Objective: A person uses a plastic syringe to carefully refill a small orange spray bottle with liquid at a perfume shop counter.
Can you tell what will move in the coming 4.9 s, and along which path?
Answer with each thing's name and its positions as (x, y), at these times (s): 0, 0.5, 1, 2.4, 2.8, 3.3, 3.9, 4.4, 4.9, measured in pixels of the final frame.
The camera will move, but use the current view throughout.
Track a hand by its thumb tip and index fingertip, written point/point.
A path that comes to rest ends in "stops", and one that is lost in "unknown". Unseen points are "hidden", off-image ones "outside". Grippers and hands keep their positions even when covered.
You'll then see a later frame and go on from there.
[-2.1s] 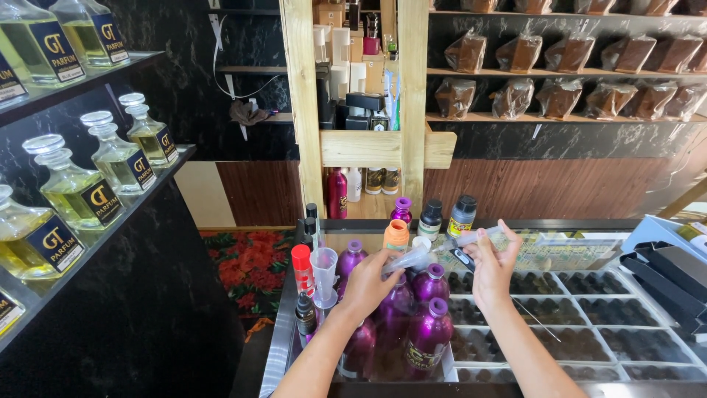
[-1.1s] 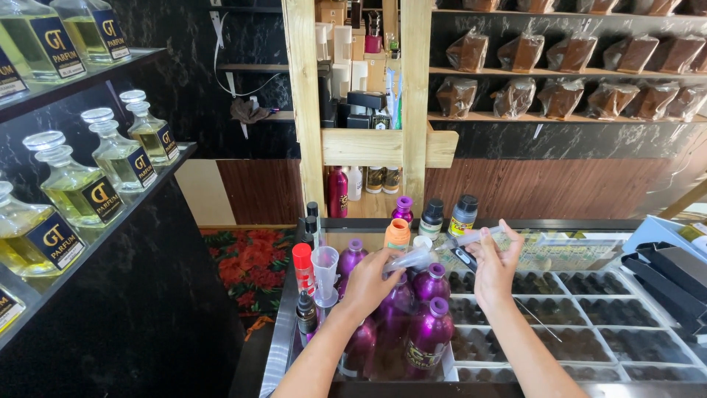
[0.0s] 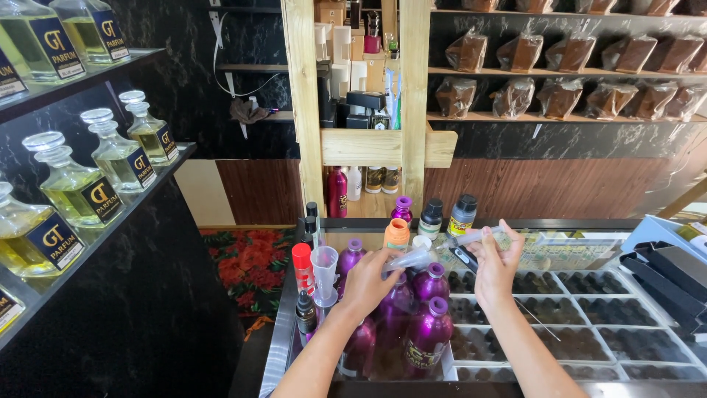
clear plastic syringe with long needle: (473, 235) (472, 237) (472, 236) (480, 238) (491, 243) (454, 266) (443, 263) (447, 263) (450, 268)
right hand: (488, 233)/(504, 222) (489, 232)/(504, 222) (490, 232)/(504, 222) (505, 230)/(513, 224) (511, 231)/(512, 230) (444, 242)/(449, 233) (433, 268)/(439, 258) (439, 269)/(437, 253) (411, 290)/(409, 286)

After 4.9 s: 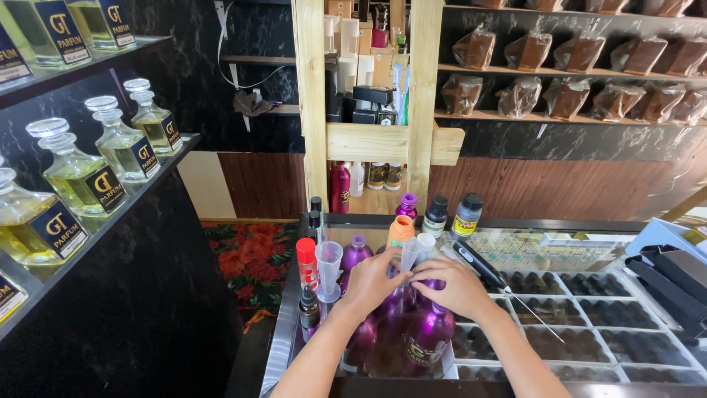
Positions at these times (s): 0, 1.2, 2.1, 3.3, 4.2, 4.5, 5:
small clear measuring cylinder: (409, 258) (391, 255) (353, 241) stops
small orange bottle: (401, 230) (401, 230) (401, 230) (401, 230) (406, 251) stops
left hand: (408, 275)/(402, 257) (429, 292)/(412, 299) (426, 287)/(409, 294) (422, 276)/(411, 282) (419, 268)/(399, 232) (413, 265)/(398, 238) (414, 265)/(398, 240)
right hand: (415, 288)/(413, 284) (407, 290)/(406, 302) (369, 284)/(363, 266) (393, 252)/(414, 214) (410, 273)/(406, 232) (408, 276)/(406, 231) (443, 268)/(441, 245)

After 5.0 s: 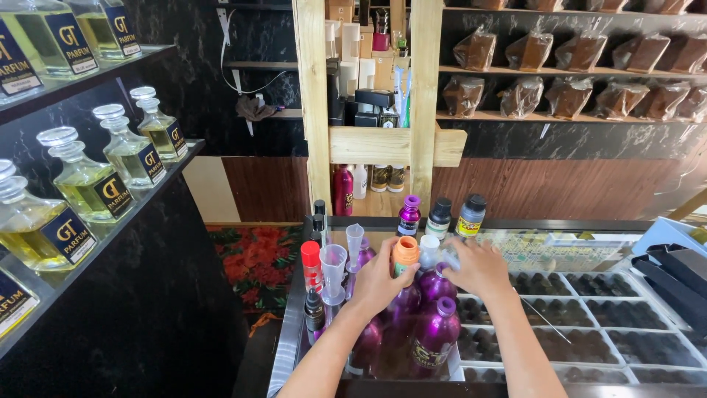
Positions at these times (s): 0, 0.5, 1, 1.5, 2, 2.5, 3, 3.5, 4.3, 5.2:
clear plastic syringe with long needle: (450, 259) (451, 256) (440, 249) (437, 251) (433, 253) (452, 246) (474, 236) (481, 235) (460, 240) (450, 246)
small orange bottle: (405, 255) (406, 256) (407, 255) (408, 253) (409, 253) (410, 256) (406, 256) (408, 258) (416, 265) (416, 266)
left hand: (418, 267)/(401, 242) (419, 268)/(403, 242) (422, 270)/(404, 243) (424, 270)/(405, 242) (424, 269)/(402, 241) (423, 272)/(405, 245) (419, 271)/(406, 239) (420, 274)/(409, 240) (426, 283)/(420, 249) (427, 282)/(420, 250)
right hand: (447, 270)/(445, 246) (444, 246)/(444, 235) (443, 239)/(442, 227) (440, 243)/(440, 224) (436, 246)/(436, 227) (455, 239)/(458, 226) (481, 234)/(489, 232) (491, 234)/(503, 228) (482, 228)/(478, 223) (471, 221)/(465, 221)

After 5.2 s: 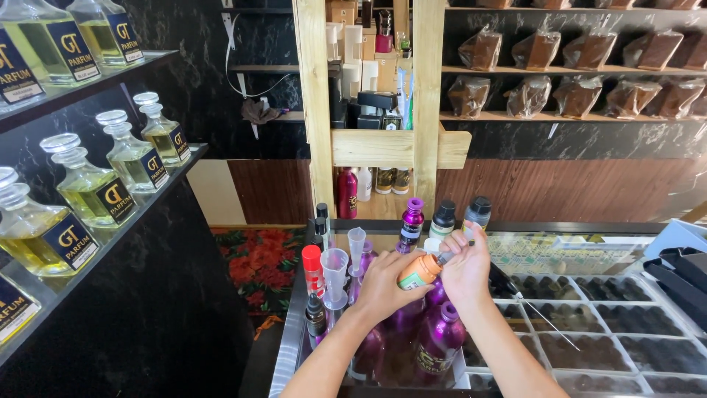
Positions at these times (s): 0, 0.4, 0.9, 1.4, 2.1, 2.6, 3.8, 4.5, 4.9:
clear plastic syringe with long needle: (454, 251) (457, 252) (460, 247) (461, 251) (461, 252) (484, 245) (468, 257) (448, 266) (455, 265)
left hand: (430, 288)/(423, 255) (431, 290)/(425, 256) (431, 289)/(425, 257) (433, 291)/(426, 258) (433, 293)/(427, 259) (432, 287)/(423, 254) (424, 280)/(407, 249) stops
right hand: (476, 225)/(470, 225) (484, 226)/(475, 224) (488, 225)/(477, 226) (488, 225)/(479, 221) (495, 224)/(484, 213) (521, 228)/(510, 220) (462, 227)/(461, 235) (440, 271)/(450, 269) (451, 269)/(456, 267)

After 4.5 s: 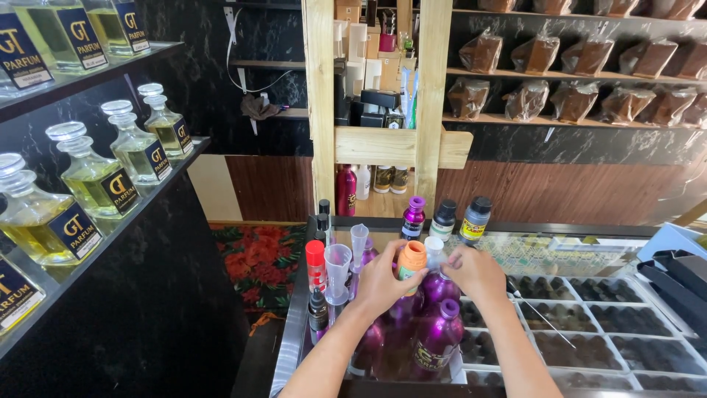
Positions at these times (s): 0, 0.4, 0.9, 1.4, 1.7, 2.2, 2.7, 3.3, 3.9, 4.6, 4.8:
clear plastic syringe with long needle: (451, 262) (457, 262) hidden hidden hidden (490, 301) (490, 301) hidden hidden hidden hidden
right hand: (441, 268)/(450, 266) (451, 267)/(455, 265) (427, 272)/(421, 254) (423, 273)/(422, 261) (421, 274)/(423, 264) (421, 276)/(422, 265) (428, 261)/(426, 243) (437, 252)/(434, 246) (426, 259)/(421, 254) (411, 271)/(416, 254) (414, 268)/(416, 256)

